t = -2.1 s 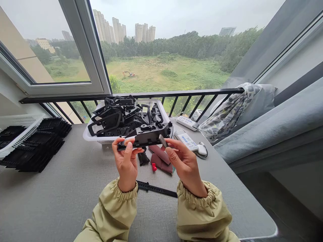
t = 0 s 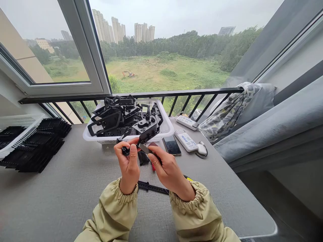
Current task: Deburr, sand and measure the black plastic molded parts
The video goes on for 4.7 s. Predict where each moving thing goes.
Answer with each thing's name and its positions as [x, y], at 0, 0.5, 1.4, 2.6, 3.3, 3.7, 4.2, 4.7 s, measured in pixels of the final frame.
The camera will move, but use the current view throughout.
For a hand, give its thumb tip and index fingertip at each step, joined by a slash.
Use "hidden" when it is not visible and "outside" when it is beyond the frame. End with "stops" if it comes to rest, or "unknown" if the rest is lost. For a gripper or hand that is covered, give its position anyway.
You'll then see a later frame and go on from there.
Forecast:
black plastic molded part: [143, 133] [147, 138] [150, 137] [144, 145] [136, 161] [128, 159] stops
metal file with black and yellow handle: [154, 157] [161, 153] [159, 156] [164, 172] [156, 219] [147, 206] [148, 205] [148, 208]
left hand: [132, 147]/[128, 147] [135, 143]/[124, 145] [138, 145]/[128, 145] [135, 157]/[127, 158] [127, 161]/[119, 156] [123, 159]/[111, 152] [124, 161]/[120, 165] [133, 170]/[129, 166]
right hand: [149, 154]/[144, 149] [159, 152]/[153, 151] [157, 155]/[152, 153] [161, 170]/[153, 165] [145, 182]/[142, 181] [131, 173]/[131, 177] [133, 175]/[134, 173] [133, 177]/[134, 176]

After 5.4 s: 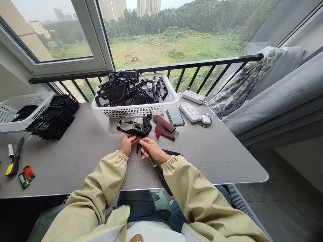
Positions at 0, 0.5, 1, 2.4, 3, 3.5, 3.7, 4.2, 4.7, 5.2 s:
black plastic molded part: [134, 128] [134, 128] [132, 129] [132, 128] [131, 127] [131, 129] [131, 128] [130, 133] [129, 133] [127, 129]
metal file with black and yellow handle: [154, 164] [154, 163] [155, 159] [154, 163] [154, 163] [155, 160] [156, 159] [158, 158] stops
left hand: [138, 135]/[134, 133] [138, 135]/[133, 133] [134, 133]/[129, 132] [136, 130]/[132, 132] [136, 130]/[132, 131] [140, 134]/[133, 131] [142, 136]/[134, 131] [146, 140]/[140, 136] [145, 140]/[142, 137] [139, 134]/[132, 132]
right hand: [138, 140]/[139, 142] [138, 140]/[139, 142] [143, 135]/[143, 137] [139, 140]/[141, 142] [139, 141]/[140, 141] [142, 136]/[142, 139] [142, 137]/[143, 138] [144, 136]/[145, 137] [145, 135]/[147, 139] [148, 133]/[150, 134]

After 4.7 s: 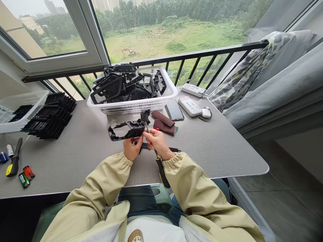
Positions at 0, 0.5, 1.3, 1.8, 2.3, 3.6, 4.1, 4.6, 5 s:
black plastic molded part: [127, 130] [125, 126] [125, 125] [133, 126] [131, 126] [123, 125] [125, 123] [125, 123] [127, 125]
metal file with black and yellow handle: [156, 155] [158, 155] [157, 154] [155, 154] [154, 154] [168, 139] [164, 142] stops
left hand: [143, 137]/[141, 134] [137, 131]/[130, 129] [130, 128]/[125, 127] [137, 131]/[133, 129] [137, 130]/[134, 129] [132, 127]/[129, 128] [132, 128]/[132, 131] [132, 128]/[131, 130] [132, 127]/[123, 126]
right hand: [143, 132]/[145, 135] [146, 129]/[148, 130] [145, 130]/[145, 130] [146, 126]/[153, 134] [145, 126]/[151, 135] [147, 131]/[145, 130] [140, 136]/[140, 133] [142, 134]/[142, 131] [143, 134]/[143, 131]

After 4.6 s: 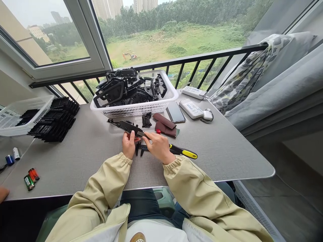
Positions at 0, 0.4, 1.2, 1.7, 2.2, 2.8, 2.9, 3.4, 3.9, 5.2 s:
metal file with black and yellow handle: [168, 145] [166, 146] [170, 144] [168, 145] [153, 162] stops
left hand: [133, 130]/[133, 133] [133, 130]/[125, 128] [130, 130]/[127, 131] [128, 129]/[126, 129] [134, 131]/[126, 131] [133, 130]/[129, 132] [134, 130]/[129, 132] [134, 131]/[129, 133] [132, 130]/[127, 132] [134, 131]/[126, 132]
right hand: [143, 137]/[143, 134] [144, 136]/[145, 134] [147, 133]/[148, 131] [166, 118]/[159, 123] [140, 137]/[138, 142] [139, 137]/[140, 142] [139, 137]/[140, 141] [138, 138]/[140, 142] [138, 139]/[140, 142] [139, 138]/[141, 139]

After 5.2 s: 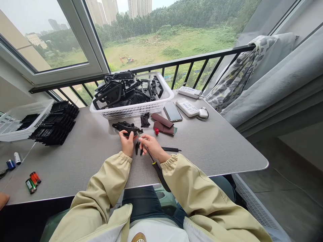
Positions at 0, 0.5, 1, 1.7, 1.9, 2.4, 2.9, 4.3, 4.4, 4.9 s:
black plastic molded part: [127, 128] [127, 127] [127, 128] [140, 132] [139, 132] [137, 134] [137, 133] [128, 128] stops
metal file with black and yellow handle: [153, 161] [153, 161] [154, 160] [155, 155] [155, 155] [156, 156] [155, 156] [165, 140] [164, 141] [167, 142]
left hand: [134, 131]/[126, 133] [134, 132]/[129, 133] [133, 131]/[127, 133] [141, 136]/[133, 133] [139, 135]/[131, 125] [136, 132]/[129, 124] [134, 133]/[134, 126] [134, 132]/[130, 125] stops
right hand: [138, 137]/[140, 139] [137, 139]/[142, 139] [139, 136]/[143, 137] [144, 131]/[148, 136] [144, 132]/[146, 135] [142, 134]/[144, 135] [147, 128]/[145, 134] [143, 135]/[142, 134] [142, 136]/[142, 135] [144, 135]/[144, 136]

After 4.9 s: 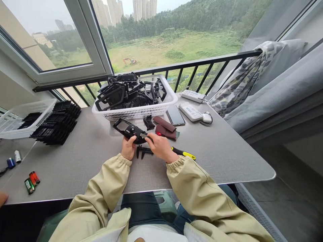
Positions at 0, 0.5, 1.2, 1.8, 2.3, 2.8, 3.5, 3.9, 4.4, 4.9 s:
left hand: [136, 135]/[132, 128] [134, 134]/[131, 128] [135, 133]/[132, 130] [135, 132]/[129, 132] [136, 133]/[128, 132] [137, 134]/[129, 132] [135, 133]/[129, 132] [137, 134]/[129, 133] [125, 130]/[120, 132] [126, 131]/[122, 132]
right hand: [145, 139]/[145, 139] [145, 140]/[146, 134] [148, 142]/[145, 137] [144, 145]/[142, 141] [142, 140]/[145, 139] [145, 138]/[147, 137] [144, 138]/[148, 138] [143, 144]/[145, 141] [151, 141]/[150, 141] [158, 131]/[156, 129]

